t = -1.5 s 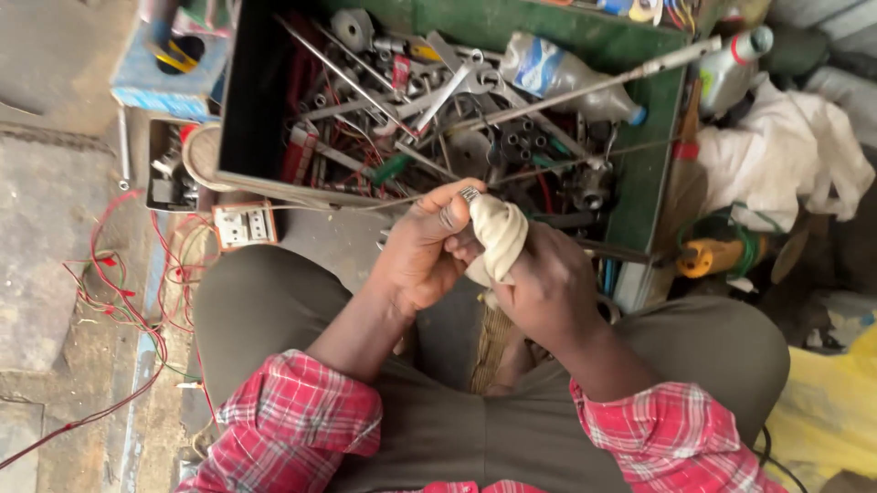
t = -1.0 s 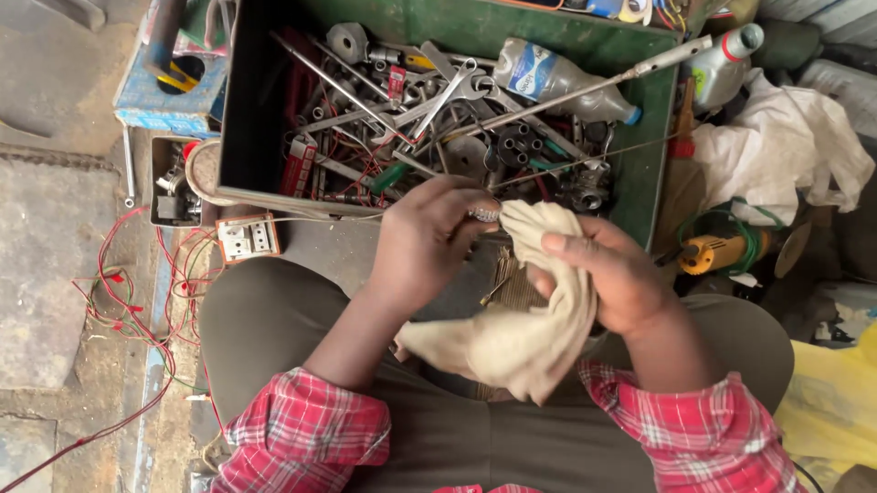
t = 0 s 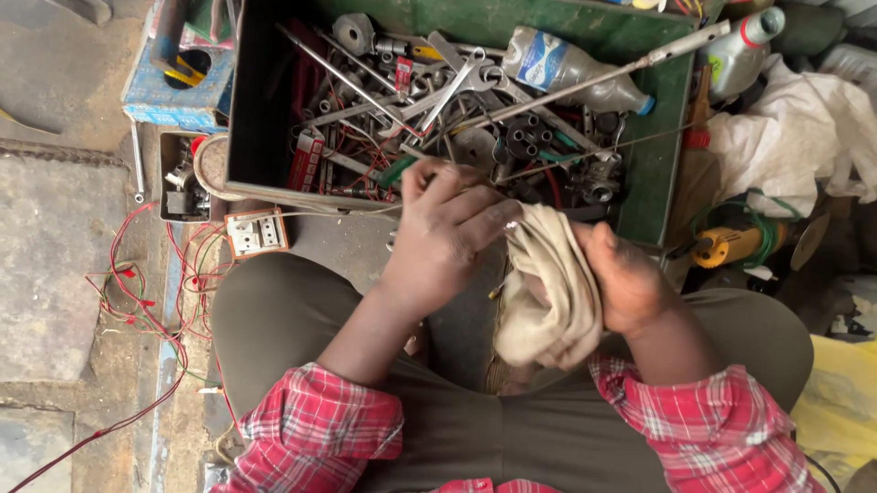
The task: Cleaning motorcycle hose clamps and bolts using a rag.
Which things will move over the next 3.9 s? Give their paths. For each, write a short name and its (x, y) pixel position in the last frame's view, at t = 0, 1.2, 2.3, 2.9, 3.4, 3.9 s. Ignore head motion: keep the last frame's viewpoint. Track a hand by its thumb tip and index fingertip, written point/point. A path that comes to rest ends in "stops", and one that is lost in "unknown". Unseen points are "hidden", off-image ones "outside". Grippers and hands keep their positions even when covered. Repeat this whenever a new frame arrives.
cream cloth rag: (552, 290) (519, 267) (523, 265) (530, 283) (514, 268) (534, 270)
left hand: (493, 229)/(512, 206) (494, 244)/(510, 220) (494, 232)/(508, 210) (500, 257)/(522, 233) (482, 219)/(493, 201) (503, 232)/(510, 214)
right hand: (612, 227)/(520, 232) (500, 290)/(505, 225) (512, 285)/(499, 220) (531, 291)/(492, 236) (499, 298)/(492, 225) (526, 284)/(502, 218)

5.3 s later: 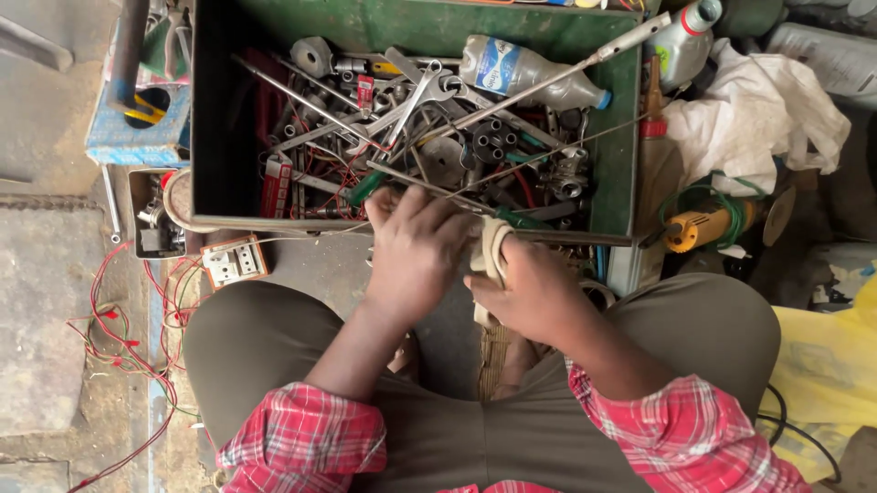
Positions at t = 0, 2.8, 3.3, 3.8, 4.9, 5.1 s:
cream cloth rag: (491, 255) hidden hidden hidden (506, 177) (521, 193)
left hand: (461, 238)/(467, 222) outside unknown
right hand: (472, 283)/(493, 258) outside outside (347, 258)/(354, 276) (513, 213)/(518, 187) (502, 204)/(504, 191)

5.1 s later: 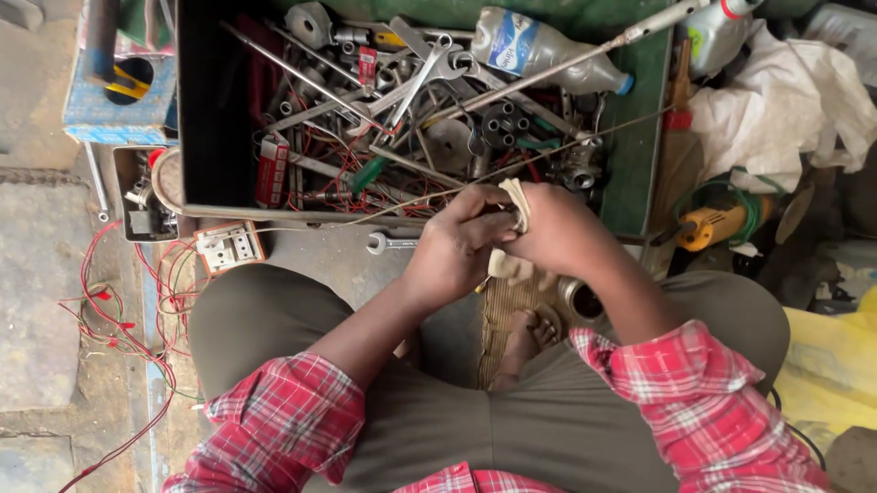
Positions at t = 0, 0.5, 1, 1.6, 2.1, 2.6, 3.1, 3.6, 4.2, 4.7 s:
cream cloth rag: (513, 226) (531, 191) (482, 221) (484, 212) (540, 232) (502, 211) (494, 209) (532, 293) (500, 215) (495, 224)
small slotted metal ring clamp: hidden (470, 186) (463, 187) (459, 199) (462, 184) (470, 188) (453, 203) (446, 170) (470, 176) (474, 185)
left hand: (503, 241)/(515, 222) (447, 179)/(464, 167) (455, 192)/(470, 172) (459, 182)/(460, 217) (444, 168)/(472, 170) (463, 194)/(478, 180) (459, 187)/(459, 209) (463, 192)/(469, 155) (463, 190)/(471, 182) (477, 214)/(485, 198)
right hand: (492, 238)/(495, 221) (515, 208)/(533, 190) (481, 246)/(486, 230) (498, 234)/(495, 222) (629, 229)/(586, 205) (489, 241)/(491, 219) (506, 230)/(498, 219) (595, 160)/(532, 193) (481, 257)/(503, 230) (482, 267)/(501, 230)

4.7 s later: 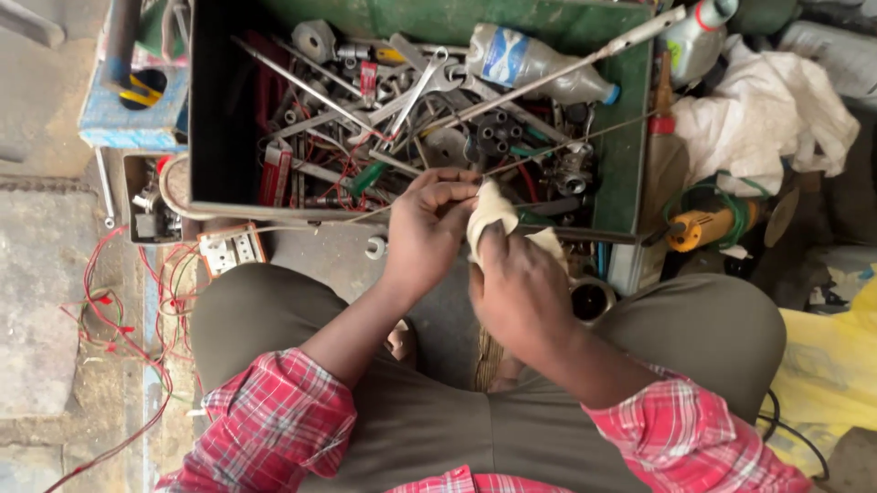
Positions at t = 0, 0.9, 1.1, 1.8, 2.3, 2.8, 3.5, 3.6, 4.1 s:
cream cloth rag: (491, 216) (523, 165) (500, 197) (508, 220) (498, 272) (516, 229) (529, 220) (521, 229) (524, 211)
small slotted metal ring clamp: (469, 177) (476, 193) (478, 205) (482, 243) (504, 228) (497, 236) (499, 247) (504, 251) (495, 240)
left hand: (473, 206)/(480, 190) (455, 172)/(469, 195) (485, 209)/(492, 210) (498, 225)/(485, 235) (497, 259)/(504, 212) (494, 253)/(501, 225) (493, 268)/(506, 231) (495, 271)/(513, 234) (493, 261)/(503, 234)
right hand: (478, 259)/(497, 222) (533, 192)/(520, 182) (503, 211)/(508, 195) (486, 225)/(515, 200) (499, 208)/(504, 192) (469, 239)/(546, 184) (468, 232)/(540, 160) (480, 234)/(510, 170) (470, 219)/(553, 139)

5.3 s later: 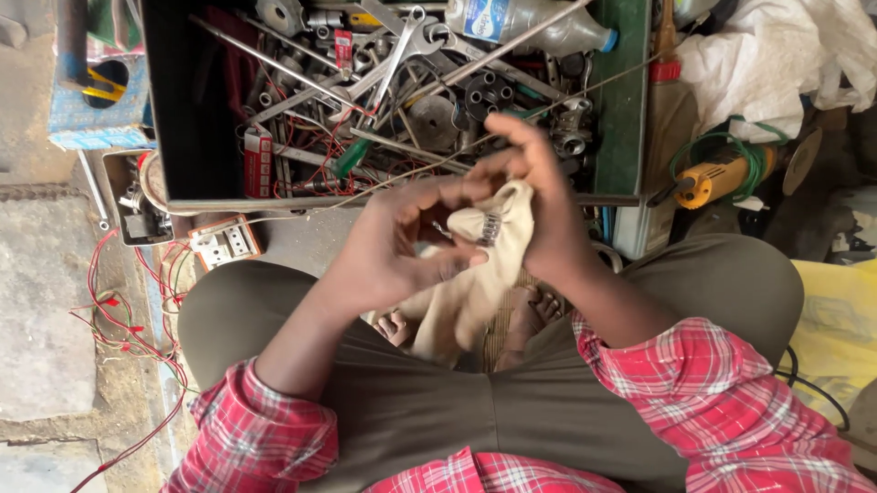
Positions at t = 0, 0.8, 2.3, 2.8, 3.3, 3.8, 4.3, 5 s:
cream cloth rag: (491, 260) (503, 246) (505, 229) (496, 222) (497, 206) (487, 254) (485, 251) (495, 257)
left hand: (477, 259)/(488, 205) (472, 270)/(483, 220) (487, 249)/(498, 211) (480, 241)/(487, 223) (484, 232)/(485, 219) (487, 236)/(491, 195) (477, 245)/(493, 218) (478, 245)/(495, 217)
right hand: (467, 229)/(481, 142) (455, 248)/(488, 145) (462, 220)/(490, 132) (454, 218)/(500, 126) (454, 211)/(517, 105) (471, 204)/(484, 135) (465, 201)/(475, 136) (468, 223)/(454, 196)

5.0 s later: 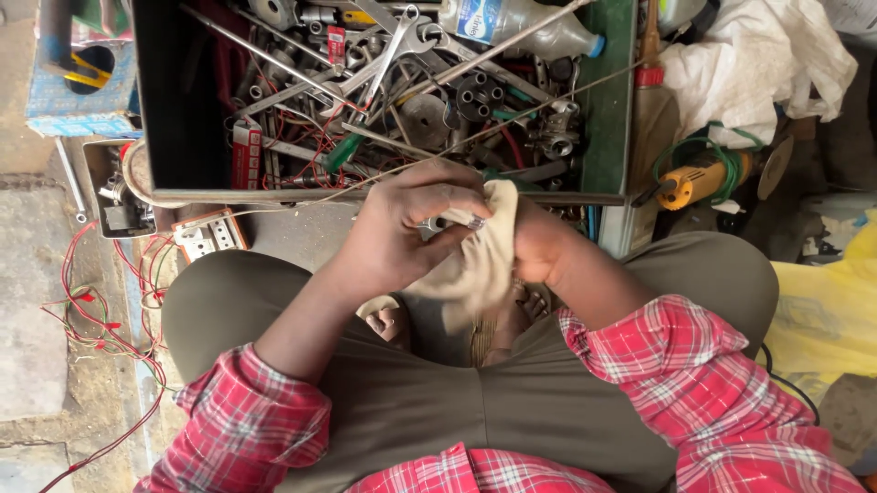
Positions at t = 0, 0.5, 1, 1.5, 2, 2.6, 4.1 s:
cream cloth rag: (485, 253) (496, 222) (484, 274) (486, 225) (467, 267) (480, 281) (488, 229)
small slotted metal ring clamp: (476, 222) (473, 233) (478, 213) (466, 242) (462, 237) (482, 219) (479, 216)
left hand: (469, 240)/(486, 211) (479, 220)/(479, 220) (468, 232)/(477, 188) (480, 217)/(455, 260) (470, 224)/(471, 200) (475, 241)/(477, 199) (482, 236)/(470, 211)
right hand: (459, 218)/(444, 192) (461, 200)/(484, 122) (461, 234)/(455, 176) (468, 203)/(467, 134) (455, 228)/(438, 180) (456, 234)/(452, 156) (457, 229)/(465, 137)

